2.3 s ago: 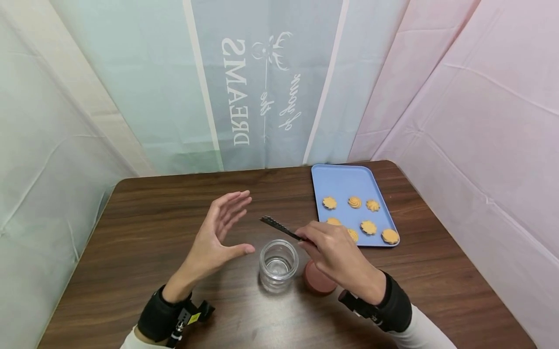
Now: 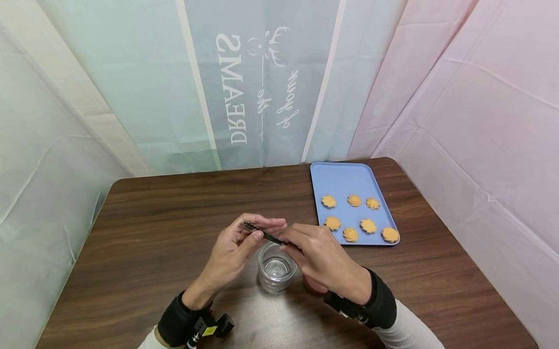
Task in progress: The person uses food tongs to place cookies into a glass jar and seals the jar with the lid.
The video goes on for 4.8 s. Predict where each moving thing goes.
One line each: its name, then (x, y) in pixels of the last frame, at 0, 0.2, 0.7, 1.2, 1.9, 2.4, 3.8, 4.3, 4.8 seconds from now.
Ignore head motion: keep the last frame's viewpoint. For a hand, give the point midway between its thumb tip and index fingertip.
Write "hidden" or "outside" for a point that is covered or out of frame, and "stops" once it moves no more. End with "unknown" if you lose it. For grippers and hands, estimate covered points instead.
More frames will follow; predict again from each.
metal food tongs: (275, 239) (274, 241) (270, 240) (258, 226) (263, 234) (264, 234) (275, 227) (294, 211) (301, 201)
left hand: (271, 231) (270, 235) (264, 234) (237, 215) (243, 221) (245, 222) (255, 219) (250, 216) (258, 244)
right hand: (282, 247) (283, 250) (282, 252) (284, 237) (270, 247) (283, 250) (295, 242) (310, 229) (317, 220)

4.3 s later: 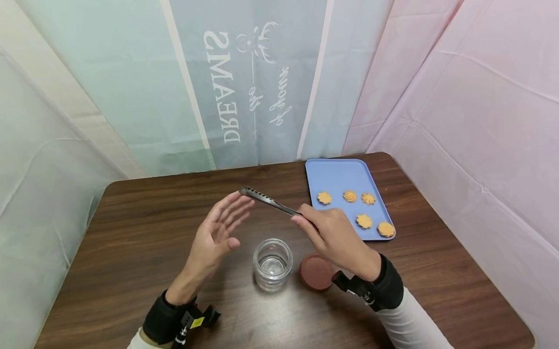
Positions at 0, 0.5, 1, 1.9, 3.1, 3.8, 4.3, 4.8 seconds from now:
metal food tongs: (286, 209) (293, 198) (302, 197) (325, 203) (337, 211) (343, 214) (347, 215) (352, 219)
left hand: (241, 215) (251, 243) (266, 260) (273, 265) (279, 269) stops
right hand: (302, 226) (310, 218) (318, 214) (342, 219) (355, 227) (359, 228) (365, 229) (370, 233)

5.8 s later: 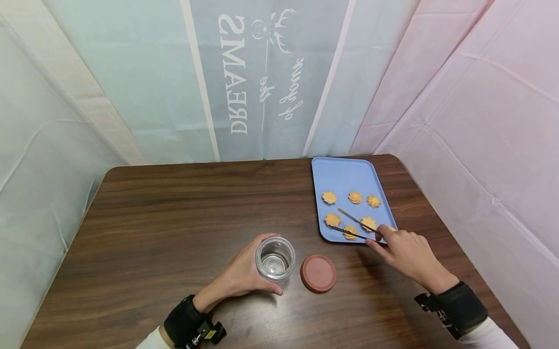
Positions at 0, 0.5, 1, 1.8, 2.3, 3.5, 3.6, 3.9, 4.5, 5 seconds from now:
metal food tongs: (361, 229) (360, 231) (359, 231) (358, 232) (359, 233) (364, 229) (365, 229) (366, 229) (362, 232) (357, 239)
flower-shaped butter cookie: (333, 220) (333, 220) (333, 220) (333, 220) (332, 220) (337, 216) (338, 216) (337, 215) (330, 218) (320, 225)
right hand: (380, 243) (378, 244) (376, 244) (375, 244) (376, 245) (384, 246) (384, 246) (386, 245) (382, 247) (378, 255)

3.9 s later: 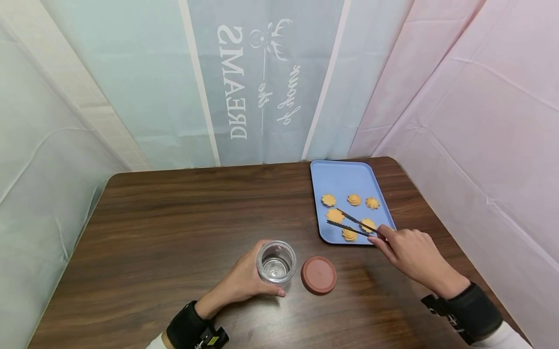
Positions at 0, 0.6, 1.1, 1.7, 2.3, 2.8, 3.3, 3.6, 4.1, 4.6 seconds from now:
metal food tongs: (364, 230) (361, 232) (355, 239) (348, 250) (340, 256) (332, 260) stops
flower-shaped butter cookie: (335, 216) (329, 219) (319, 226) (308, 238) (298, 246) (289, 251) (284, 254) (284, 254) (278, 272) (278, 272)
right hand: (384, 245) (380, 247) (376, 254) (372, 266) (363, 272) (354, 275) (349, 277) (348, 278) (344, 276) (345, 271)

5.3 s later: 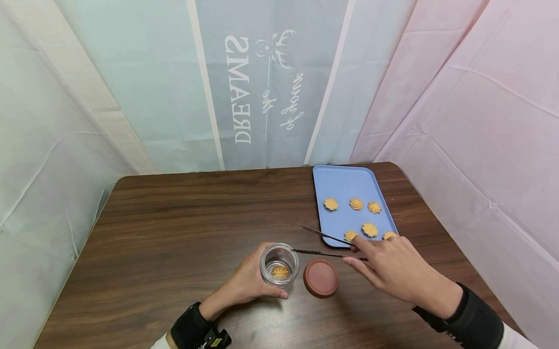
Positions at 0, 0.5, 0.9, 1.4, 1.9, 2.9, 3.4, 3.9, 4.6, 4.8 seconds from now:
metal food tongs: (339, 248) (350, 241) (355, 237) (362, 234) (369, 234) (377, 241) (381, 245) stops
right hand: (353, 258) (364, 250) (367, 244) (374, 243) (384, 246) (392, 253) (395, 259) stops

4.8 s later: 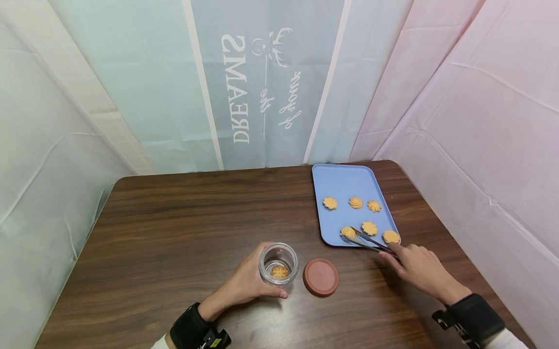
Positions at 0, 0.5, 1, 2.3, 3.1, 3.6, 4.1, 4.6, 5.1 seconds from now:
metal food tongs: (378, 246) (377, 245) (378, 245) (376, 239) (367, 235) (360, 237) (350, 246) (340, 255) (329, 263)
swirled butter cookie: (348, 234) (346, 233) (348, 232) (343, 222) (330, 219) (320, 222) (306, 232) (293, 242) (283, 255)
right hand: (392, 260) (391, 258) (391, 258) (392, 253) (386, 250) (377, 252) (373, 262) (365, 272) (356, 279)

